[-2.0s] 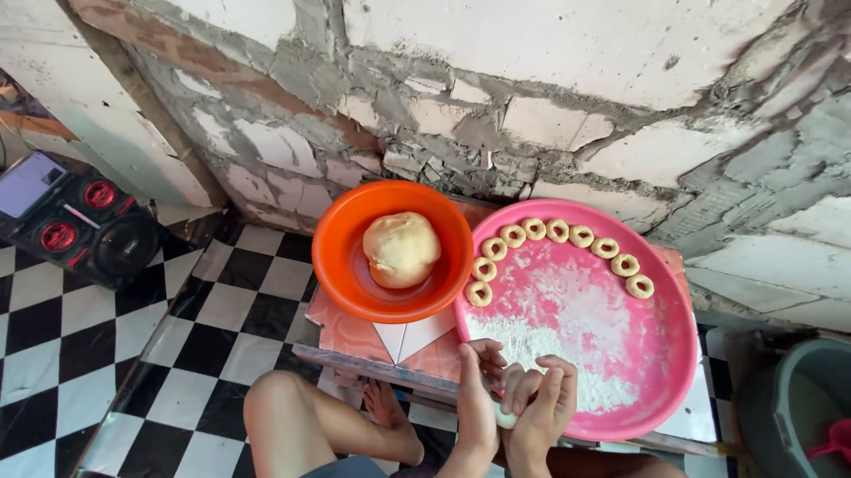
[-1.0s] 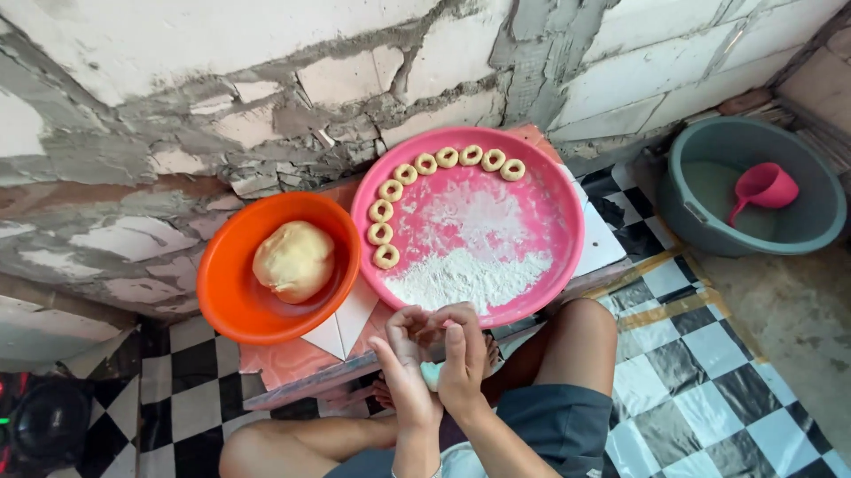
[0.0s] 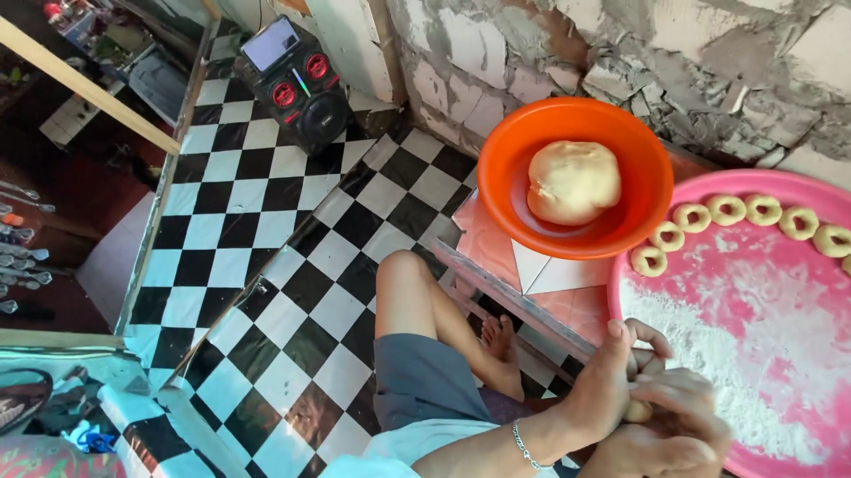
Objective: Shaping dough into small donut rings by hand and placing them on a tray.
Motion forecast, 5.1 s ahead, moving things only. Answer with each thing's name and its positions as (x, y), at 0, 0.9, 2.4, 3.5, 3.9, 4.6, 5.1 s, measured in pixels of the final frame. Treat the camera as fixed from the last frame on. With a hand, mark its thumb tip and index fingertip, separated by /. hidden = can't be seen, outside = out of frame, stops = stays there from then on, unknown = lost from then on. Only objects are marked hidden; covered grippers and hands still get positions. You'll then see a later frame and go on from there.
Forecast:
small piece of dough: (637, 409) (619, 394) (633, 420) (607, 361) (608, 363) (607, 364) (633, 359)
left hand: (606, 321)/(664, 356) (585, 297)/(649, 317) (590, 300)/(667, 337) (564, 283)/(663, 318) (555, 278)/(635, 290) (572, 295)/(647, 311) (607, 301)/(674, 310)
right hand: (702, 456)/(655, 393) (725, 468)/(666, 402) outside/(671, 415) (712, 357)/(701, 325) (730, 412)/(636, 366) (706, 431)/(626, 385) (664, 359)/(678, 324)

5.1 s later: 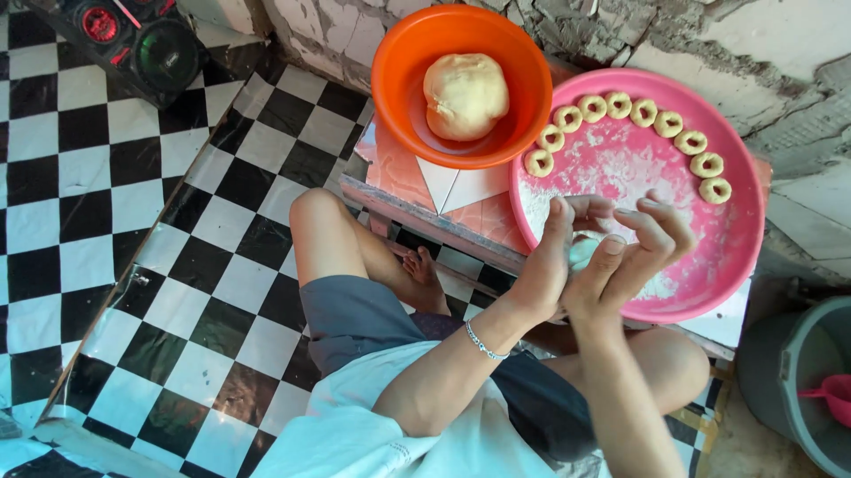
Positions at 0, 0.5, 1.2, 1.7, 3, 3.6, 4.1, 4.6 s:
small piece of dough: (581, 254) (609, 245) (613, 229) (601, 242) (601, 243) (590, 247) (584, 258) (599, 243)
left hand: (555, 204)/(611, 207) (578, 195)/(613, 191) (554, 179)/(598, 200) (575, 177)/(609, 198) (579, 189)/(610, 192) (562, 176)/(599, 203) (527, 181)/(576, 217) (564, 181)/(613, 196)
right hand: (614, 244)/(622, 213) (694, 218)/(648, 209) (707, 237)/(655, 201) (683, 206)/(657, 183) (663, 195)/(649, 187) (669, 200)/(631, 188) (673, 252)/(617, 209) (641, 197)/(627, 192)

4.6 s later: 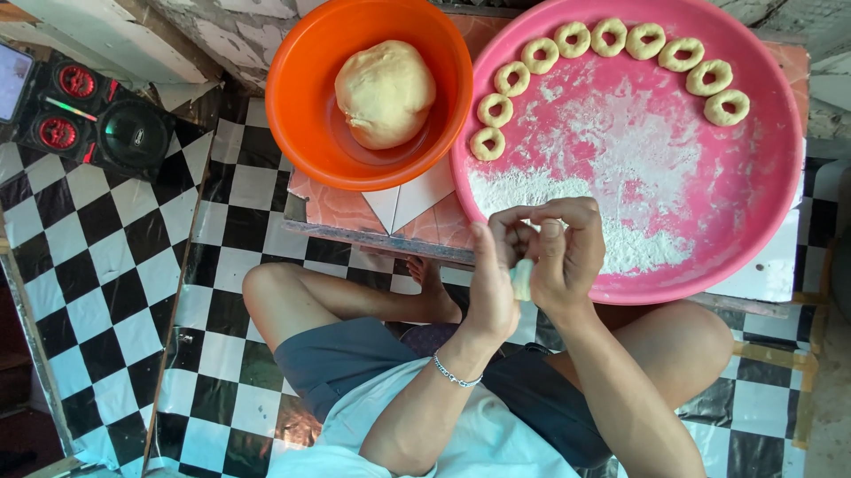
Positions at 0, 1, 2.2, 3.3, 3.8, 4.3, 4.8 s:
left hand: (465, 222)/(535, 211) (425, 229)/(511, 218) (453, 221)/(526, 201) (422, 234)/(507, 231) (473, 237)/(540, 215) (450, 210)/(531, 215) (449, 226)/(518, 245)
right hand: (550, 219)/(538, 213) (564, 282)/(537, 255) (571, 226)/(556, 207) (586, 331)/(524, 271) (610, 245)/(571, 226) (602, 294)/(522, 269) (552, 294)/(545, 273)

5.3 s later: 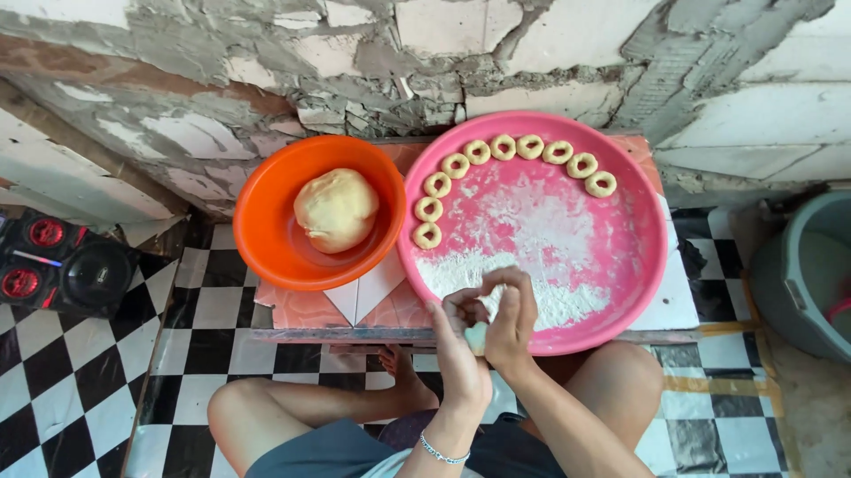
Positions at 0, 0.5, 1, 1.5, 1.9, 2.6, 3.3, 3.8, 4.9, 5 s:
small piece of dough: (476, 337) (475, 357) (456, 353) (473, 351) (488, 350) (468, 357) (473, 357) (469, 353) (470, 364) (472, 360)
left hand: (426, 305)/(480, 293) (419, 303)/(474, 293) (391, 304)/(448, 308) (419, 302)/(473, 296) (427, 289)/(477, 287) (416, 292)/(468, 292) (417, 287)/(464, 285) (424, 289)/(466, 300) (416, 286)/(468, 291) (425, 290)/(477, 291)
right hand: (511, 290)/(488, 283) (507, 304)/(468, 311) (469, 329)/(458, 330) (477, 303)/(469, 306) (506, 300)/(479, 326) (487, 343)/(452, 337) (506, 349)/(456, 342) (495, 314)/(461, 316) (514, 339)/(461, 327) (515, 327)/(465, 316)

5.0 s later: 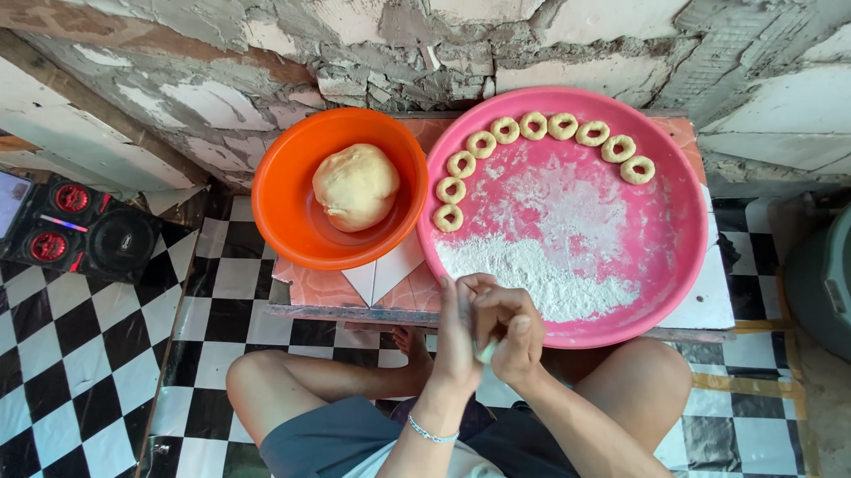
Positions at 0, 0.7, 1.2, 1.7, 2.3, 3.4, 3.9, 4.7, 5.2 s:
small piece of dough: (485, 351) (491, 349) (484, 339) (484, 340) (484, 333) (472, 340) (486, 349) (487, 346) (471, 345)
left hand: (437, 276)/(491, 278) (449, 272)/(503, 278) (417, 280)/(474, 277) (436, 283)/(494, 282) (430, 284)/(486, 276) (426, 290)/(482, 292) (441, 283)/(500, 277) (427, 275)/(489, 272) (411, 297)/(475, 301)
right hand: (532, 319)/(479, 305) (552, 312)/(491, 305) (511, 355)/(463, 319) (497, 293)/(492, 279) (500, 302)/(480, 280) (481, 312)/(478, 291) (510, 343)/(492, 304) (550, 336)/(505, 294) (473, 347)/(468, 342)

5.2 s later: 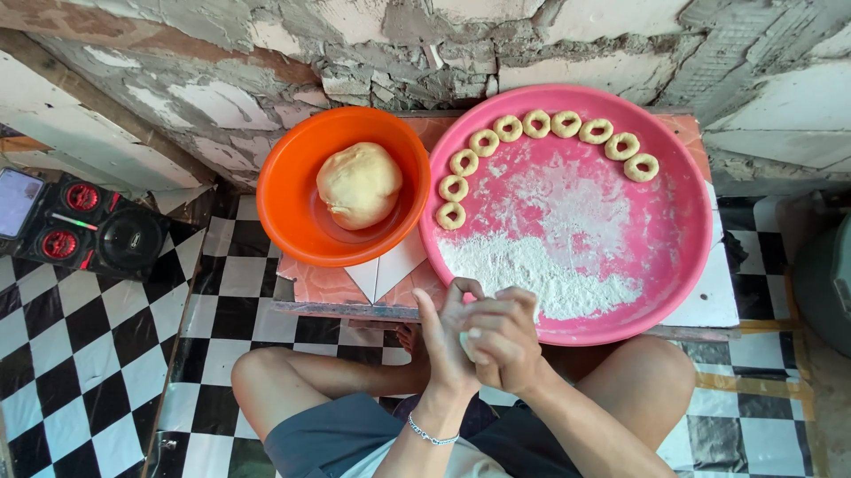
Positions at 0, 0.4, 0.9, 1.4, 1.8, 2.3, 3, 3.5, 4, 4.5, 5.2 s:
small piece of dough: (471, 345) (490, 355) (480, 357) (472, 351) (487, 347) (470, 346) (481, 352) (485, 355) (482, 366) (478, 361) (482, 351)
left hand: (411, 297)/(475, 302) (446, 294)/(504, 288) (429, 291)/(492, 285) (425, 292)/(473, 314) (450, 301)/(502, 285) (415, 302)/(461, 293) (433, 289)/(480, 308) (459, 290)/(491, 295) (434, 298)/(483, 291) (449, 310)/(480, 284) (451, 313)/(484, 288)
right hand: (472, 347)/(468, 342) (507, 330)/(500, 318) (492, 361)/(479, 369) (486, 335)/(482, 322) (500, 317)/(484, 324) (473, 357)/(454, 336) (522, 344)/(474, 310) (517, 338)/(475, 327) (530, 346)/(490, 333) (496, 321)/(503, 290) (508, 321)/(503, 295)

